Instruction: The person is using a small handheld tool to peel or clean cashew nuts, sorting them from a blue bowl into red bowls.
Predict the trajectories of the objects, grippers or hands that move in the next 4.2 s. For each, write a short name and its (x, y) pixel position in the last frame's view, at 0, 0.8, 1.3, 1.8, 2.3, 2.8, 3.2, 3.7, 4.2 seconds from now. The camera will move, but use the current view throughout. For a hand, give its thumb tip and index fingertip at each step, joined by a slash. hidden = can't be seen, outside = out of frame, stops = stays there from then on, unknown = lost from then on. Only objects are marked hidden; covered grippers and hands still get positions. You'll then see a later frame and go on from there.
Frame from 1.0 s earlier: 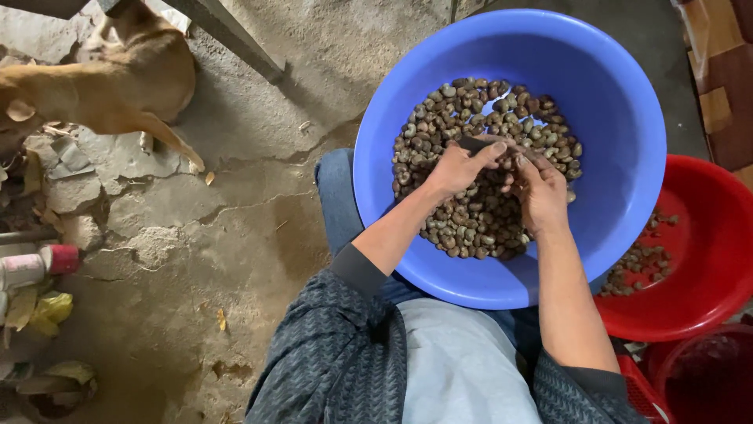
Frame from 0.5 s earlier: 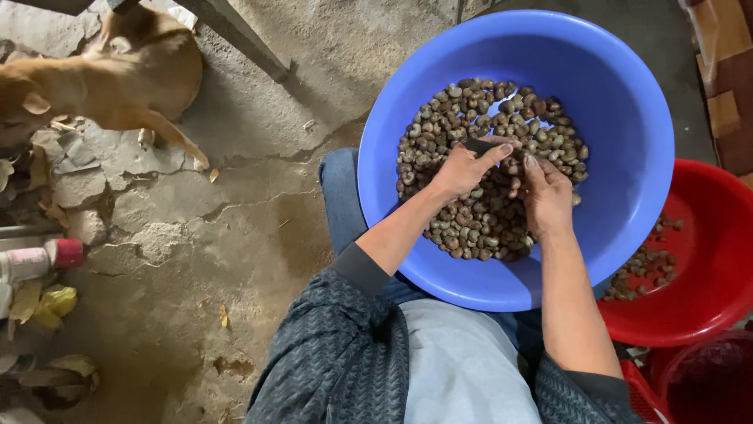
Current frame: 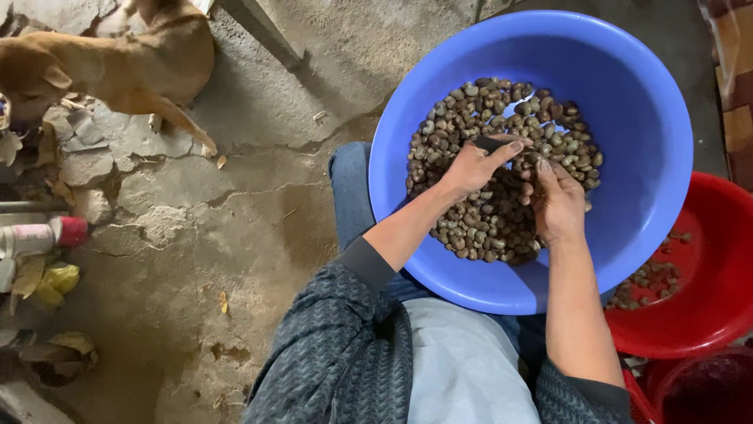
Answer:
small dark-handled peeling knife: (491, 144) (485, 138) (487, 137) (491, 139) (497, 145) (477, 126) (479, 130) (482, 136) (494, 146)
small handful of cashew nuts: (531, 174) (592, 185) (697, 276) hidden hidden hidden hidden hidden hidden
left hand: (518, 146)/(525, 144) (506, 139)/(509, 139) (508, 139)/(510, 142) (512, 140)/(517, 137) (523, 145)/(526, 145) (497, 126)/(507, 121) (500, 131)/(504, 125) (509, 135)/(507, 139) (523, 143)/(518, 139)
right hand: (545, 162)/(537, 165) (599, 171)/(601, 165) (722, 247)/(723, 247) (669, 197)/(685, 179) (549, 165)/(557, 151) (733, 247)/(752, 230) (540, 173)/(543, 155) (520, 182)/(527, 166) (517, 177)/(521, 169)

